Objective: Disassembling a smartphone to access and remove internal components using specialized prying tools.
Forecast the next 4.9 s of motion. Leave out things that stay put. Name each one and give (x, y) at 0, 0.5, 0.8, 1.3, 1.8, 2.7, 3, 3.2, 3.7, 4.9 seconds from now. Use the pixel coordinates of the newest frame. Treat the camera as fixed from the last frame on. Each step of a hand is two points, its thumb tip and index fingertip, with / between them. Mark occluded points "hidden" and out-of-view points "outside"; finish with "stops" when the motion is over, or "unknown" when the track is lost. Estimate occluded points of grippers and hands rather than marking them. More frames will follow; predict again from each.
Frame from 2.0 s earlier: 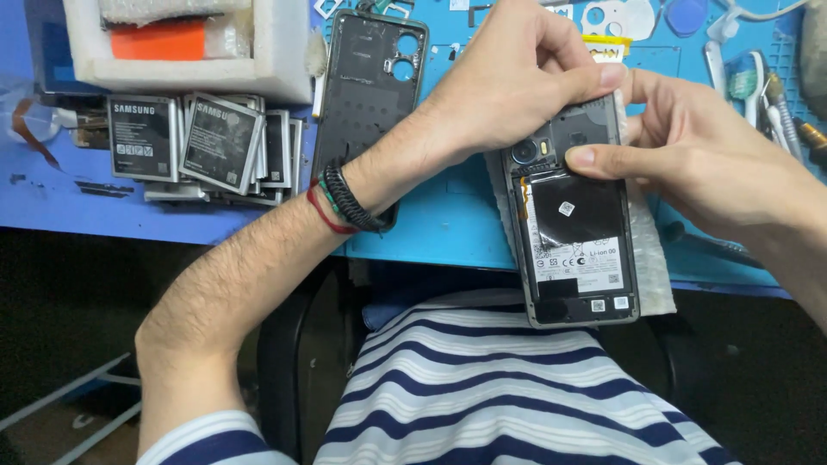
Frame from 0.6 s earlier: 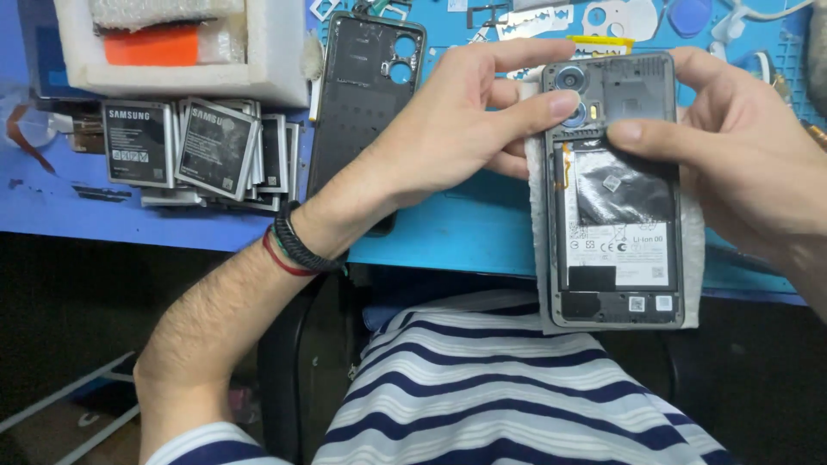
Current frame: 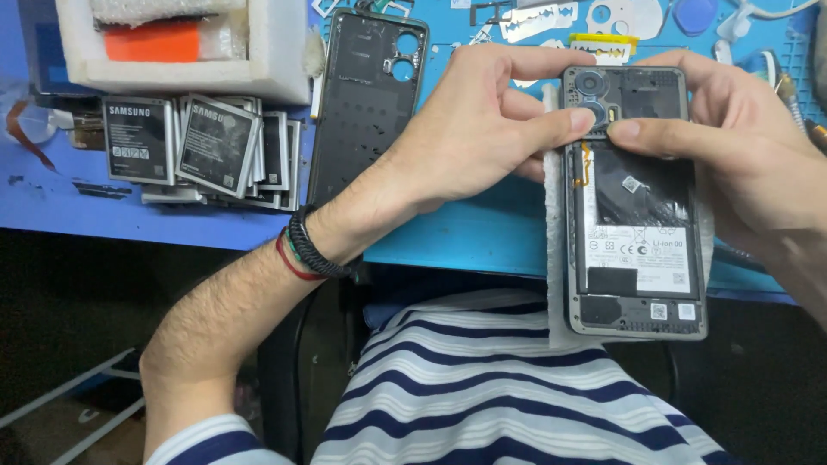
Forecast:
smartphone with back removed: (632, 201) (661, 215) (674, 222) (665, 207) (660, 210) (632, 160) (627, 165) (625, 166) (633, 174) (740, 163)
bubble wrap sheet: (623, 217) (650, 259) (646, 264) (646, 259) (649, 252) (611, 179) (609, 183) (610, 186) (612, 212) (706, 240)
left hand: (589, 118)/(601, 61) (571, 104)/(595, 63) (570, 97)/(598, 65) (560, 89)/(588, 64) (537, 70)/(585, 67) (590, 120)/(599, 93) (588, 118)/(594, 118) (583, 127)/(604, 102) (557, 125)/(566, 38) (527, 77)/(603, 140)
right hand: (615, 136)/(617, 83) (655, 104)/(593, 76) (666, 109)/(596, 78) (686, 100)/(589, 78) (689, 99)/(583, 80) (618, 117)/(671, 29) (609, 127)/(666, 48) (605, 127)/(659, 64) (673, 71)/(640, 31) (652, 80)/(600, 73)

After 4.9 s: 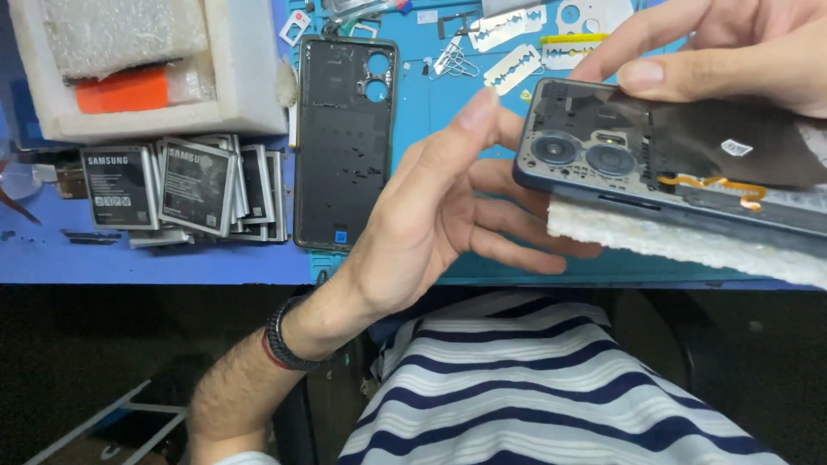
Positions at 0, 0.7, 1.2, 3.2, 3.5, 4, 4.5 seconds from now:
smartphone with back removed: (724, 161) (726, 198) (710, 193) (625, 190) (616, 196) (568, 205) (530, 186)
bubble wrap sheet: (698, 242) (715, 277) (712, 261) (602, 178) (611, 154) (555, 142) (555, 142)
left hand: (484, 112)/(576, 158) (525, 178)/(569, 178) (529, 169)/(550, 163) (589, 195)/(581, 99) (543, 168)/(565, 156) (507, 162)/(519, 146) (519, 242)/(527, 130)
right hand: (625, 85)/(573, 81) (615, 121)/(558, 132) (596, 138)/(545, 151) (702, 227)/(683, 159) (660, 250)/(672, 152) (662, 262)/(695, 172) (721, 248)/(738, 191)

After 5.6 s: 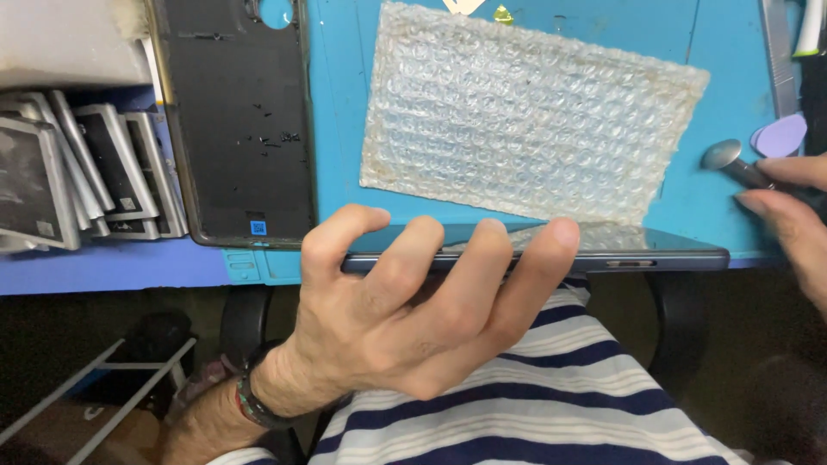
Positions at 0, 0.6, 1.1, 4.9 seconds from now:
smartphone with back removed: (536, 252) (510, 173) (510, 164) (486, 168)
gray precision screwdriver: (773, 185) (764, 176) (764, 176) (767, 149)
left hand: (564, 253)/(560, 229) (486, 231)/(535, 93) (498, 245)/(531, 79) (493, 236)/(490, 88)
right hand: (766, 202)/(748, 191) outside (815, 158)/outside (756, 181)/(742, 157)

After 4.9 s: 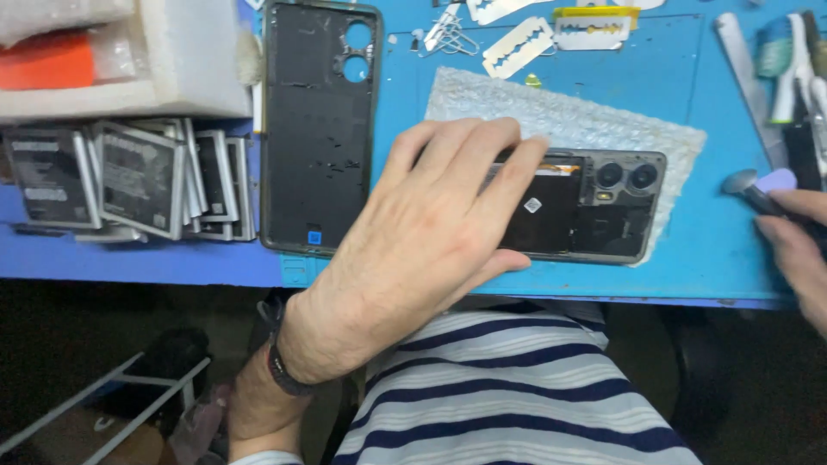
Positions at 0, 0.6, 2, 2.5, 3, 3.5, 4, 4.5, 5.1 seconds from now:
smartphone with back removed: (527, 204) (537, 198) (532, 204) (533, 210) (560, 183) (583, 153) (588, 135) (596, 140) (600, 139)
gray precision screwdriver: (784, 211) (761, 252) stops
purple plastic pry pick: (777, 182) (777, 182) hidden hidden (801, 194) (810, 169) (795, 118) (749, 142) (749, 142)
left hand: (528, 262)/(536, 143) (535, 260)/(561, 144) (422, 266)/(446, 150) (438, 251)/(440, 173) (423, 217)/(428, 169) (410, 161)/(452, 128) (485, 118)/(547, 89) (564, 122)/(587, 94) (572, 143)/(586, 100)
right hand: (776, 239)/(762, 217) outside unknown

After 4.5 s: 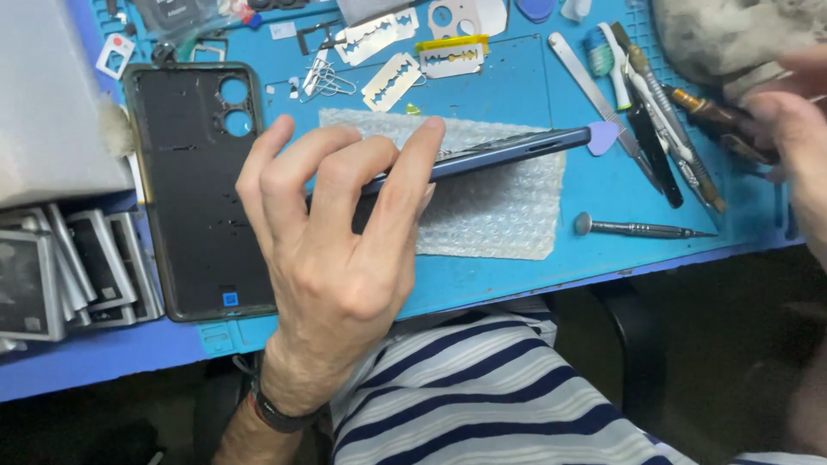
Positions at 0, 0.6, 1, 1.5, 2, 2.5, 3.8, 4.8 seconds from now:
smartphone with back removed: (452, 165) (455, 163) (447, 171) (444, 170) (433, 163) (428, 150) (411, 158) (393, 161)
thin metal pry tool: (664, 127) (664, 127) (664, 114) (682, 121) (696, 142) (643, 137) (633, 156) (612, 162)
left hand: (419, 154)/(435, 125) (429, 172)/(436, 131) (429, 175)/(437, 134) (429, 174)/(433, 135) (416, 140)/(420, 137) (398, 119)/(420, 119) (390, 119)/(414, 120) (375, 120)/(405, 107)
right hand: (728, 121)/(738, 80) (685, 146)/(699, 117) (684, 127)/(691, 108) (693, 142)/(706, 125) (746, 129)/(701, 112) (674, 129)/(689, 125) (688, 156)/(681, 141) (650, 195)/(624, 146)

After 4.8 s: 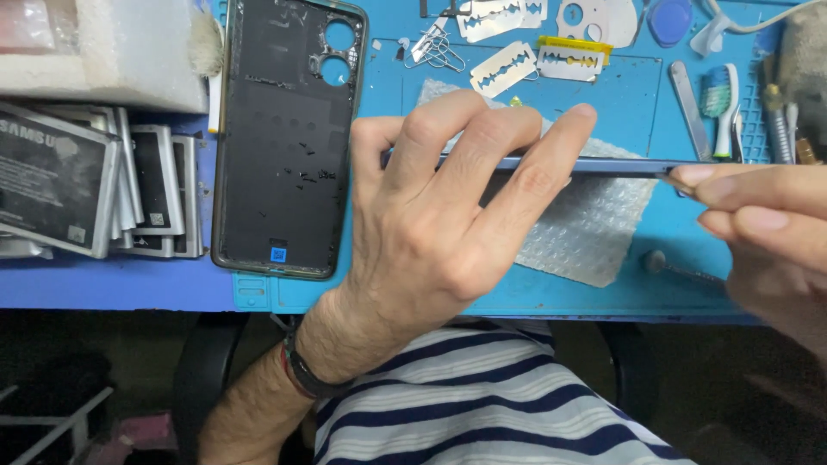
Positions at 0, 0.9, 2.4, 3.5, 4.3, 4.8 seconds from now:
smartphone with back removed: (543, 165) (579, 174) (595, 178) (596, 190) (539, 182) (558, 190)
purple plastic pry pick: (695, 184) (695, 184) (695, 184) (736, 186) (644, 202) (634, 200)
thin metal pry tool: (730, 217) (654, 441) (810, 218) stops
left hand: (539, 117)/(578, 113) (517, 118)/(556, 98) (558, 154)/(567, 105) (584, 182)/(558, 164) (573, 167)/(497, 80) (544, 162)/(555, 171)
right hand: (731, 255)/(728, 201) (573, 281)/(551, 240) (779, 210)/(786, 183) (742, 212)/(768, 166) (662, 247)/(644, 199) (677, 248)/(636, 203)

